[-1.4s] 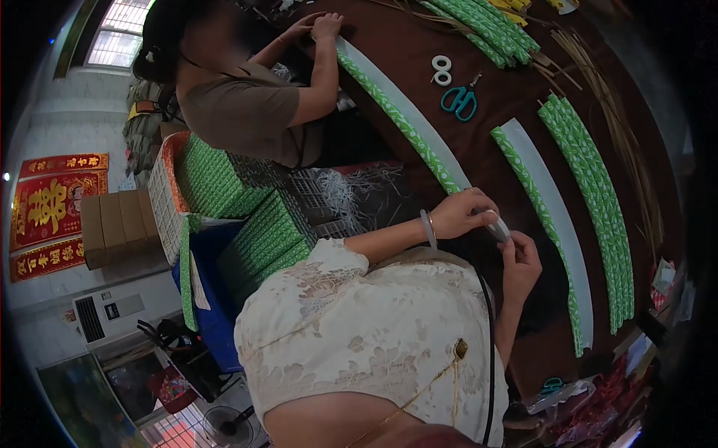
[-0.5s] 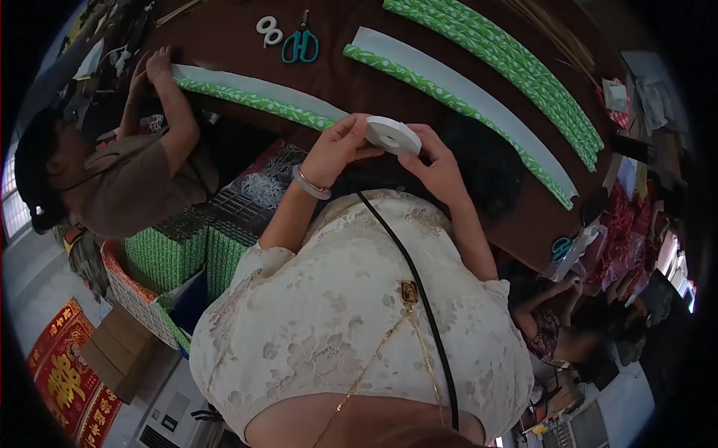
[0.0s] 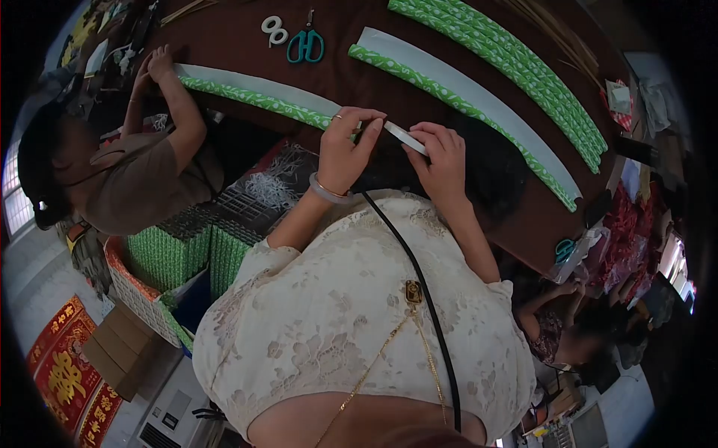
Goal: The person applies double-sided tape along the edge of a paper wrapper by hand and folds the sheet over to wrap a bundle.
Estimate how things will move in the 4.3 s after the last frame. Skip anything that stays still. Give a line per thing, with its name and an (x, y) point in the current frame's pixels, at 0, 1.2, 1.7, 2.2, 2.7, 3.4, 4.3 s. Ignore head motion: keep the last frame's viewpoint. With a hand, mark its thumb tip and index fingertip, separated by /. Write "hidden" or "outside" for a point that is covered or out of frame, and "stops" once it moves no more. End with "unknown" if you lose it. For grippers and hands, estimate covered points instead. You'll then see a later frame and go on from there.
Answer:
left hand: (380, 125)/(379, 116) (397, 146)/(386, 134) (398, 143)/(386, 134) (399, 142)/(389, 132) (400, 142)/(390, 136) (394, 126)/(382, 115) (394, 132)/(387, 128)
right hand: (411, 148)/(414, 135) (412, 150)/(415, 134) (414, 148)/(415, 132) (414, 147)/(415, 132) (413, 146)/(416, 131) (400, 136)/(407, 130) (406, 148)/(409, 137)

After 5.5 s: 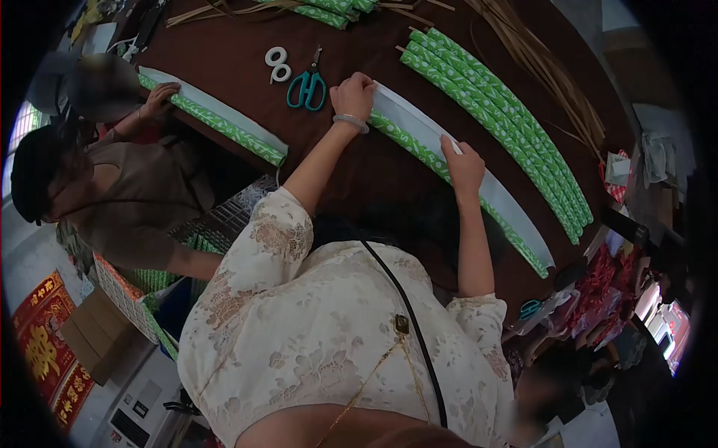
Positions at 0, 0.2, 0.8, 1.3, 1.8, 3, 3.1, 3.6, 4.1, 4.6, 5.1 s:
white double-sided tape roll: (455, 147) (455, 145) (453, 143) (455, 141) (457, 143) (453, 140) (453, 140) (490, 165) (481, 166) (476, 163) (476, 159)
right hand: (444, 139)/(451, 150) (443, 137)/(453, 149) (442, 135)/(453, 153) (443, 132)/(455, 155) (445, 131)/(456, 155) (442, 132)/(453, 155) (442, 132)/(453, 155) (476, 151)/(480, 172) (472, 158)/(485, 171) (468, 158)/(482, 167) (473, 158)/(482, 160)

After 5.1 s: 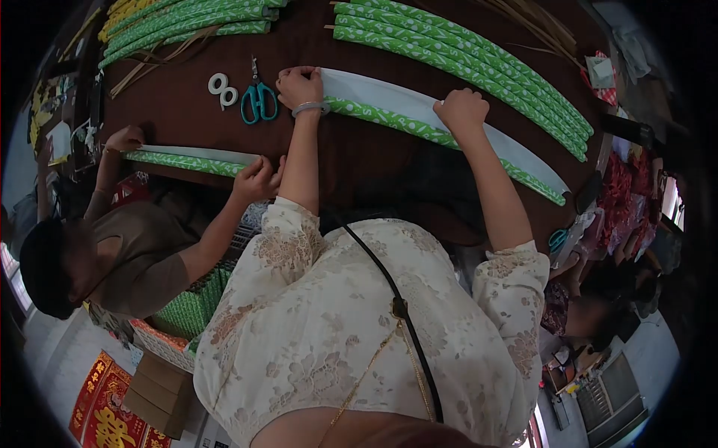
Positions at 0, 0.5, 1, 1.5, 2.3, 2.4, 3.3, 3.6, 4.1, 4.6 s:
left hand: (317, 71)/(311, 71) (317, 70)/(311, 71) (315, 70)/(311, 72) (316, 71)/(311, 71) (403, 82)/(394, 71) (407, 89)/(399, 76) (333, 66)/(325, 60) (417, 107)/(421, 106) (408, 111)/(418, 107) (364, 177)/(360, 168)
right hand: (445, 106)/(456, 105) (440, 105)/(456, 103) (443, 101)/(452, 100) (442, 102)/(450, 96) stops

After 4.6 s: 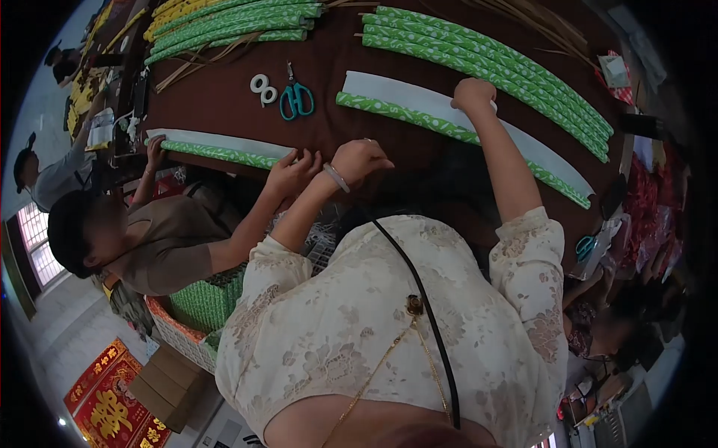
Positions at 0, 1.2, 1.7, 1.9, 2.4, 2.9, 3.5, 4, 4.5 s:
white double-sided tape roll: (478, 104) (479, 110) (495, 116) (530, 138) (575, 174) (572, 170) stops
left hand: (390, 168)/(386, 160) (452, 98)/(437, 98) (454, 100)/(436, 99) (455, 103)/(437, 101) (453, 102)/(431, 97) (452, 103)/(434, 90) (451, 100)/(456, 89) (450, 107)/(490, 117) (449, 108)/(482, 121)
right hand: (459, 106)/(469, 97) (460, 103)/(467, 101) (480, 118)/(500, 126) (524, 130)/(528, 147) (568, 166)/(571, 178) (561, 165)/(573, 174) stops

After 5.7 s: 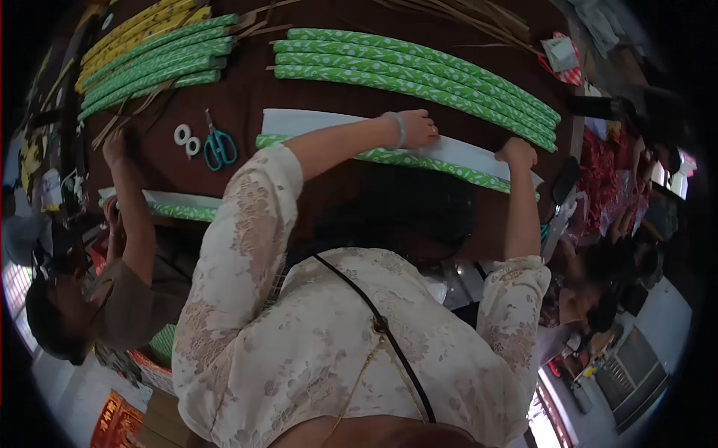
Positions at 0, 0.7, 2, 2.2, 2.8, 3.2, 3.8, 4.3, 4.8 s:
white double-sided tape roll: (507, 155) (507, 158) (501, 165) (506, 169) (511, 171) (512, 171) (514, 171) (542, 187) (551, 189)
left hand: (416, 138)/(433, 137) (426, 150)/(432, 140) (426, 143)/(442, 139) (426, 140)/(444, 138) (460, 152)/(473, 150) (460, 154)/(472, 149) (484, 165)/(497, 158) stops
right hand: (501, 162)/(511, 153) (497, 160)/(510, 154) (497, 170)/(501, 167) (500, 176)/(508, 172) (507, 175)/(515, 170) (511, 178)/(516, 171) (512, 180)/(517, 172) (537, 182)/(536, 182) (546, 182)/(545, 184)

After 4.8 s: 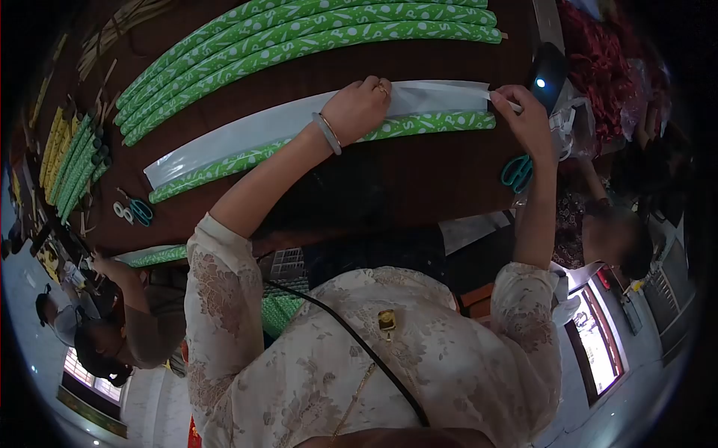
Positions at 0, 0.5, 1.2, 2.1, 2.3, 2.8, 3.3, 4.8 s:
left hand: (371, 104)/(384, 86) (373, 102)/(396, 81) (376, 102)/(400, 82) (395, 102)/(416, 85) (397, 99)/(419, 85) (411, 92)/(431, 86) (408, 90)/(429, 90) (433, 93)/(452, 85)
right hand: (494, 96)/(499, 97) (504, 97)/(515, 97) (502, 96)/(525, 97) (501, 99)/(526, 101) (500, 100)/(525, 105) (500, 95)/(525, 99) (499, 92)/(523, 97) (494, 86)/(515, 85)

